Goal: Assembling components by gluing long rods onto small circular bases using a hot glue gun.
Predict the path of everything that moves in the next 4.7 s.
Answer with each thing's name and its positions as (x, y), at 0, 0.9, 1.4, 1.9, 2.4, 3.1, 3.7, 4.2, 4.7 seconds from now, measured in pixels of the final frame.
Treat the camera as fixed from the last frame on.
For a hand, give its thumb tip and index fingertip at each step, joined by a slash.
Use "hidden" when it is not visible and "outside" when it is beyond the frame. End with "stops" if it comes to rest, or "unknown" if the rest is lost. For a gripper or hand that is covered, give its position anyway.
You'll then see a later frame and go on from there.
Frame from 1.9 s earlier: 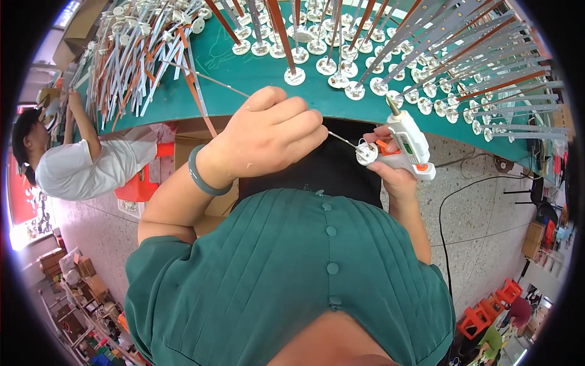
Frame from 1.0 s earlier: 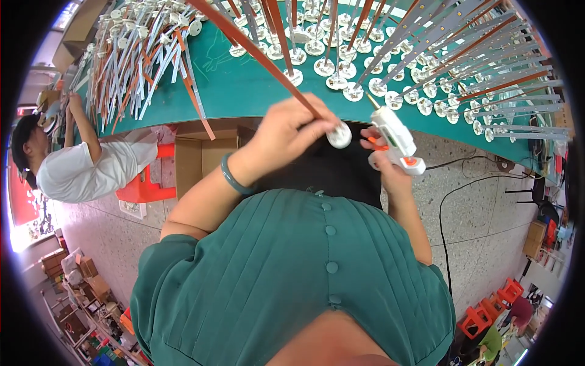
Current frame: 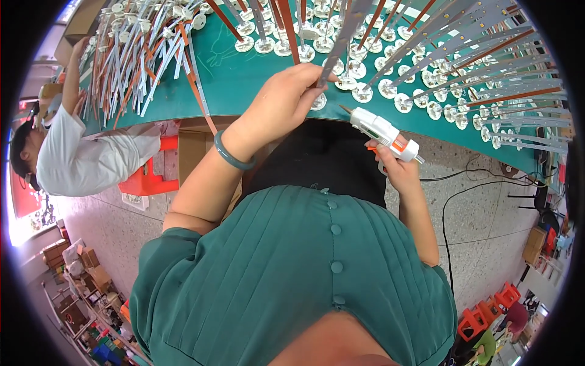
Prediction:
white hot glue gun: (384, 134) (365, 125) (362, 122) (363, 118) (372, 128) (372, 121) (392, 134) (407, 128) (416, 122)
long rod with round white base: (340, 44) (322, 37) (324, 38) (312, 38) (290, 41) (339, 37) (216, 36) outside (257, 24)
left hand: (320, 88)/(328, 82) (315, 87)/(320, 81) (317, 88)/(321, 80) (314, 87)/(320, 84) (314, 92)/(331, 81) (320, 88)/(340, 80) (262, 81)/(271, 68) (277, 55)/(278, 41) (154, 53)/(152, 50)
right hand: (379, 146)/(375, 131) (357, 139)/(357, 128) (356, 133)/(353, 125) (357, 128)/(357, 125) (368, 139)/(363, 131) (367, 131)/(364, 128) (392, 142)/(380, 143) (411, 139)/(394, 137) (424, 137)/(406, 133)

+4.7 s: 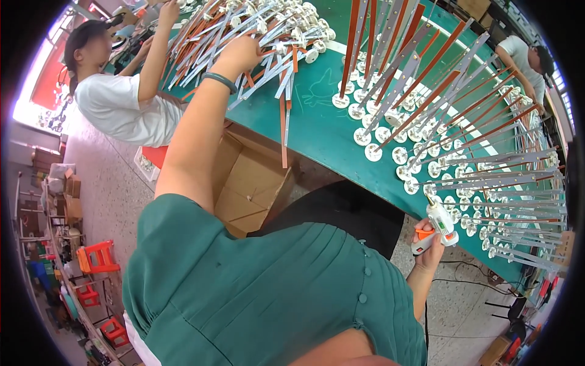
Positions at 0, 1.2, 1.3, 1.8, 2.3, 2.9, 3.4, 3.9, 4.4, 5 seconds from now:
white hot glue gun: (439, 221) (413, 220) (407, 217) (399, 210) (399, 208) (411, 217) (403, 210) (405, 209) (426, 221) (427, 224)
long rod with round white base: hidden (419, 146) (431, 155) (429, 156) (428, 155) (407, 146) (435, 161) (435, 162) (350, 88) (374, 89)
left hand: (258, 56)/(256, 52) (375, 175)/(379, 171) (381, 175)/(383, 171) (380, 175)/(374, 173) (380, 175)/(376, 172) (385, 177)/(392, 174) (385, 178)/(394, 176) (385, 179)/(394, 177) (344, 113)/(350, 107) (346, 132)/(354, 125)
right hand: (440, 234)/(427, 226) (403, 230)/(402, 221) (397, 225)/(397, 215) (388, 218)/(391, 205) (387, 215)/(391, 204) (401, 224)/(399, 218) (394, 218)/(394, 211) (395, 216)/(396, 213) (421, 231)/(413, 225) (423, 235)/(414, 227)

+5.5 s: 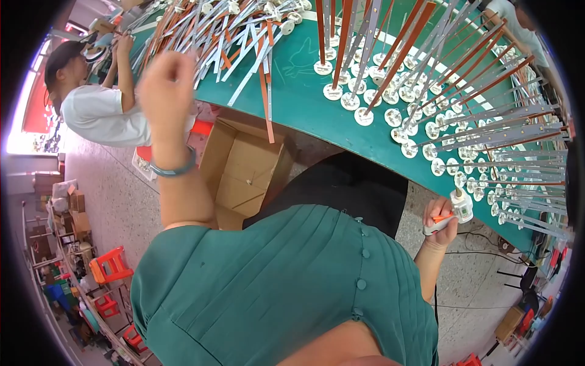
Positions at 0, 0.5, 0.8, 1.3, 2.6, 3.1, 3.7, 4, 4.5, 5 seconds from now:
white hot glue gun: (457, 210) (451, 210) (450, 205) (447, 201) (426, 188) (405, 180) (400, 175) (401, 176) (413, 183) (410, 180)
long rod with round white base: hidden hidden (210, 18) (262, 26) (372, 80) (421, 104) (422, 104) (416, 101) (403, 98) (382, 90)
left hand: (203, 58)/(201, 63) (252, 23)/(256, 19) (240, 11)/(241, 8) (254, 57)/(272, 49) (367, 136)/(370, 131) (377, 134)/(377, 130) (377, 135)/(377, 131) (378, 135)/(381, 132) (377, 136)/(385, 134) (381, 135)/(389, 132)
right hand: (456, 220)/(442, 216) (449, 222)/(438, 213) (449, 216)/(437, 209) (444, 214)/(433, 205) (416, 198)/(411, 192) (394, 188)/(394, 178) (388, 182)/(391, 172) (389, 183)/(392, 175) (403, 191)/(399, 184) (400, 188)/(398, 179)

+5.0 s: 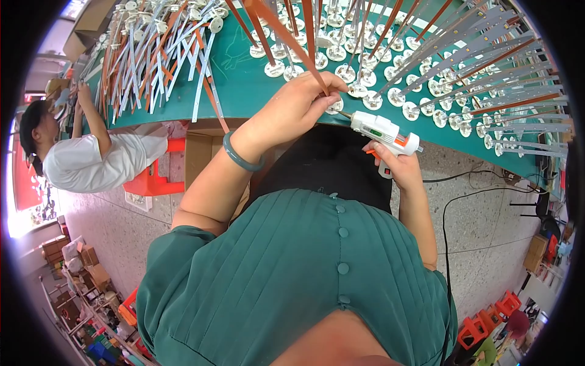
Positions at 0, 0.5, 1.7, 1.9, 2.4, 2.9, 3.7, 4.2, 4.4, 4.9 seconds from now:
white hot glue gun: (384, 134) (374, 131) (398, 138) (402, 139) (403, 138) (428, 150) (433, 140) (432, 134) (430, 126) (418, 100)
long rod with round white base: (294, 46) (348, 43) (337, 32) (344, 32) (339, 22) (339, 22) (339, 22) hidden hidden hidden
long rod with round white base: hidden hidden hidden hidden hidden hidden (160, 27) (111, 76) (115, 103) (85, 162)
left hand: (331, 95)/(340, 89) (328, 92)/(339, 86) (331, 81)/(337, 68) (337, 77)/(342, 64) (340, 84)/(335, 64) (273, 125)/(266, 120) (159, 34)/(158, 31) (93, 58)/(95, 45) (101, 92)/(97, 65) (99, 151)/(91, 122)

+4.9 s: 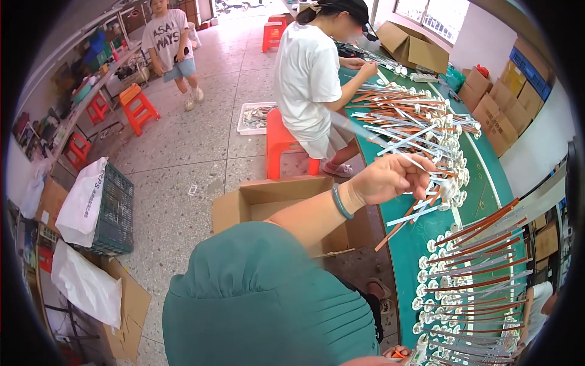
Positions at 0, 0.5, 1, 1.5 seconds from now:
white hot glue gun: (414, 352) (398, 357) (397, 340) (400, 328)
long rod with round white base: (395, 151) (425, 188) (454, 287) (445, 300)
left hand: (409, 177)/(429, 170) (426, 228)/(425, 234) (421, 290)/(425, 291) (415, 296)/(419, 297)
right hand: (404, 354)/(401, 346) (402, 360)/(396, 356) (388, 338)/(391, 333) (392, 327)/(395, 322)

